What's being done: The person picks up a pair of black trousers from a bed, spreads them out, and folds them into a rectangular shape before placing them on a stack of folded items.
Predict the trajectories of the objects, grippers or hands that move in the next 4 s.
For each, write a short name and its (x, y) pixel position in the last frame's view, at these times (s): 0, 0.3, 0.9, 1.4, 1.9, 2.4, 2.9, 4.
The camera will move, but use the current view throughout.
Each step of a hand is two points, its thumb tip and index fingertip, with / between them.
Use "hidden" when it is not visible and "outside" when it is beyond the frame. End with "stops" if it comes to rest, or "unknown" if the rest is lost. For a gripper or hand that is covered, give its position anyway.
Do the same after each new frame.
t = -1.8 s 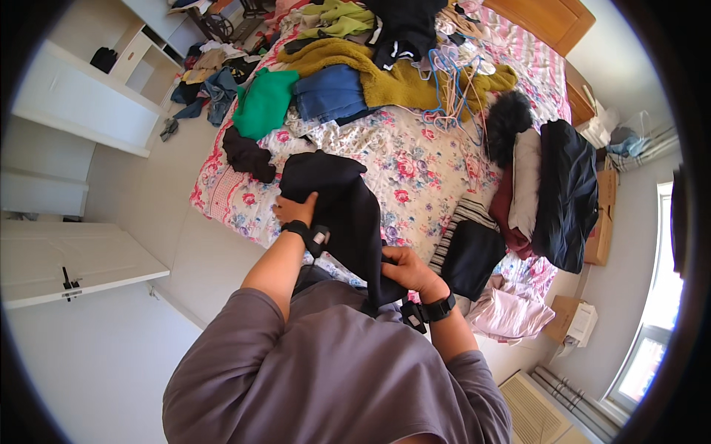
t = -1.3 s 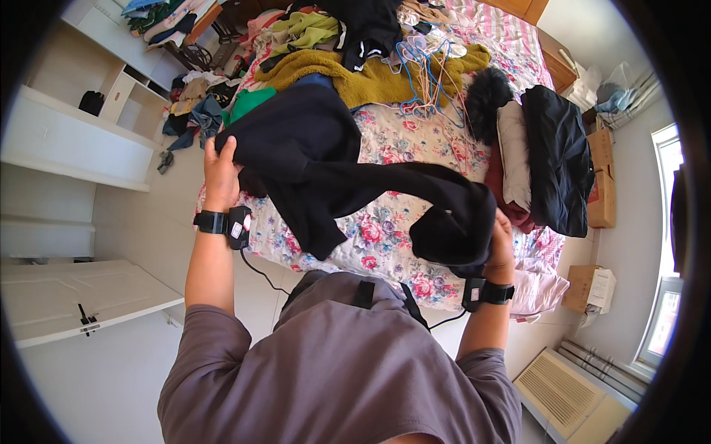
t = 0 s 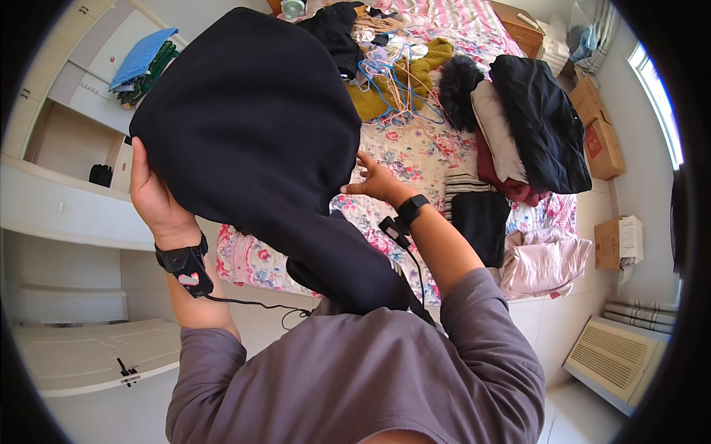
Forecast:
black trousers: (267, 155) (290, 147) (346, 197) (330, 191) (311, 173) (359, 180) (353, 181) (336, 183)
left hand: (131, 146)/(156, 116) (144, 163)/(159, 141) (348, 155)/(342, 123) (278, 140)/(277, 121) (133, 124)/(139, 102) (235, 152)/(244, 125) (216, 76)/(236, 65) (220, 140)/(246, 116)
right hand: (343, 190)/(352, 155) (397, 105)/(397, 98) (337, 139)/(336, 123) (402, 163)/(392, 126) (508, 94)/(533, 92) (519, 93)/(539, 65) (528, 98)/(530, 83) (523, 82)/(521, 61)

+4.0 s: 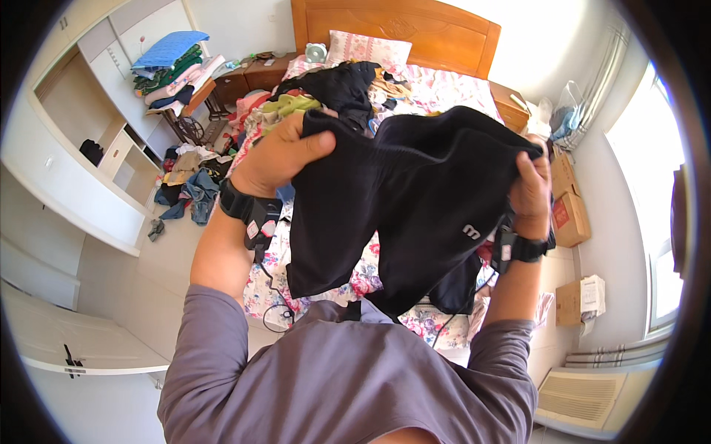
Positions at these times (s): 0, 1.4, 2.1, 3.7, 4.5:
black trousers: (394, 200) (333, 251) (309, 274) (371, 198) (352, 234)
left hand: (333, 139)/(349, 131) (297, 240)/(302, 235) (256, 282)/(262, 278) (286, 209)/(289, 200) (277, 245)/(277, 244)
right hand: (517, 154)/(518, 140) (382, 242)/(375, 245) (356, 242)/(361, 244) (487, 169)/(473, 163) (417, 209)/(415, 204)

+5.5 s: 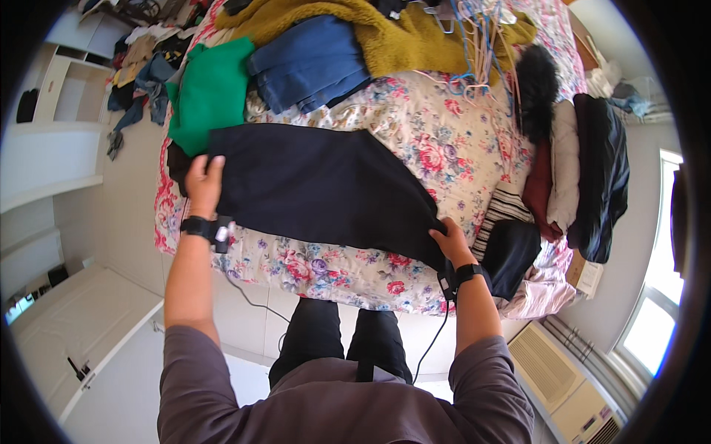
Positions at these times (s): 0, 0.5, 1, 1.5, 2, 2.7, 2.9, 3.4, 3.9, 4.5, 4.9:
black trousers: (331, 189) (343, 184) (365, 196) (373, 193) (412, 202) (374, 192) (370, 185) (358, 186) (337, 183) (311, 173) (312, 171)
left hand: (219, 158)/(214, 157) (244, 189)/(225, 166) (425, 260)/(432, 247) (420, 243)/(435, 218) (412, 245)/(424, 237) (410, 199)/(414, 186) (418, 187)/(422, 184) (409, 214)/(420, 196) (318, 168)/(315, 143) (259, 183)/(255, 157) (209, 179)/(197, 169)
right hand: (430, 234)/(437, 224) (467, 249)/(478, 243) (470, 235)/(472, 232) (441, 261)/(452, 251) (500, 245)/(501, 244) (461, 215)/(475, 196) (460, 218)/(472, 204) (451, 217)/(451, 200) (419, 213)/(435, 192) (345, 208)/(351, 183) (351, 207)/(356, 181)

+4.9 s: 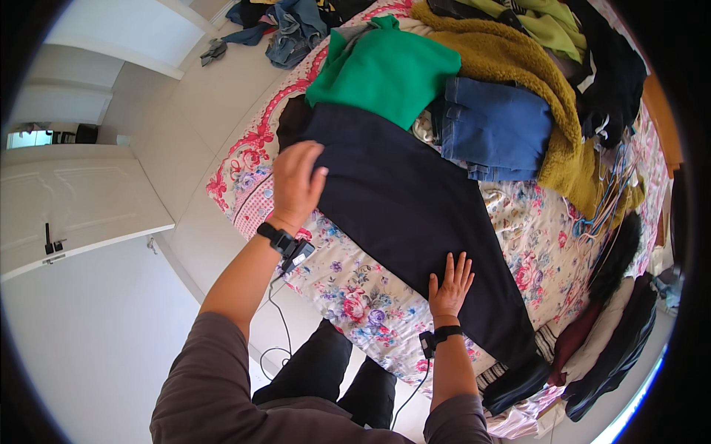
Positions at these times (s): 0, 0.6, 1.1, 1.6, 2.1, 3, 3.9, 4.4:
black trousers: (417, 216) (411, 209) (423, 217) (416, 208) (410, 200) (419, 222) (491, 289) (474, 283)
left hand: (324, 168)/(318, 149) (307, 164)/(305, 151) (328, 158)/(331, 133) (354, 139)/(354, 109) (348, 167)/(354, 129) (304, 144)/(290, 127) (479, 297)/(471, 295) (460, 268)/(472, 254)
right hand: (433, 273)/(451, 253) (431, 275)/(450, 252) (426, 264)/(447, 243) (395, 258)/(414, 233) (413, 225)/(431, 199) (404, 259)/(423, 234) (478, 297)/(463, 280) (458, 293)/(460, 287)

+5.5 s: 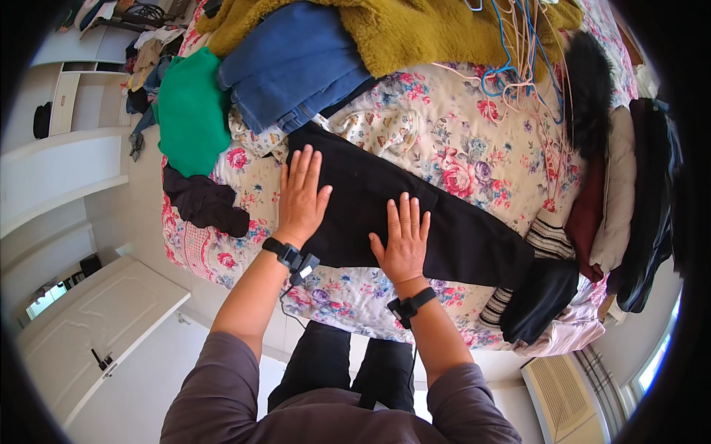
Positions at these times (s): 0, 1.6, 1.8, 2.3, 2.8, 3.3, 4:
black trousers: (400, 213) (413, 228) (414, 227) (407, 225) (357, 251) stops
left hand: (331, 185)/(320, 151) (356, 267)/(358, 242) (379, 263)/(380, 243) (293, 212)/(268, 206) (239, 235)/(230, 223) (410, 245)/(418, 237) (398, 273)/(413, 256)
right hand: (373, 235)/(392, 200) (500, 271)/(491, 262) (503, 273)/(505, 266) (500, 276)/(500, 272) (454, 297)/(460, 294) (426, 267)/(435, 252) (408, 274)/(423, 252)

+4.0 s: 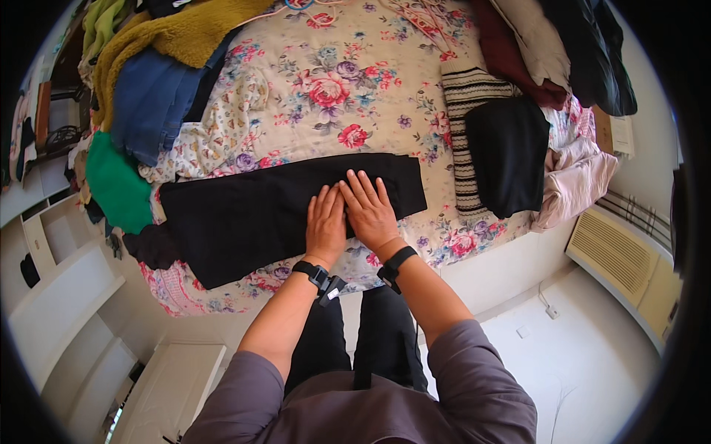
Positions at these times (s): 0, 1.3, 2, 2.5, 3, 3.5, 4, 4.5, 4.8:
black trousers: (289, 211) (287, 208) (290, 210) (297, 213) (299, 210) (311, 213) (303, 207) (308, 209) (296, 213)
left hand: (341, 213)/(342, 188) (329, 256)/(319, 228) (320, 198)/(299, 172) (387, 207)/(379, 194) (381, 193)/(373, 190) (425, 195)/(410, 188) (219, 227)/(211, 225) (192, 215)/(184, 225) (185, 222)/(182, 232)
right hand: (351, 208)/(347, 178) (330, 200)/(334, 164) (371, 199)/(372, 168) (393, 205)/(401, 193) (396, 188)/(403, 184) (421, 198)/(417, 196) (428, 190)/(422, 186) (448, 177)/(441, 168) (444, 179)/(436, 172)

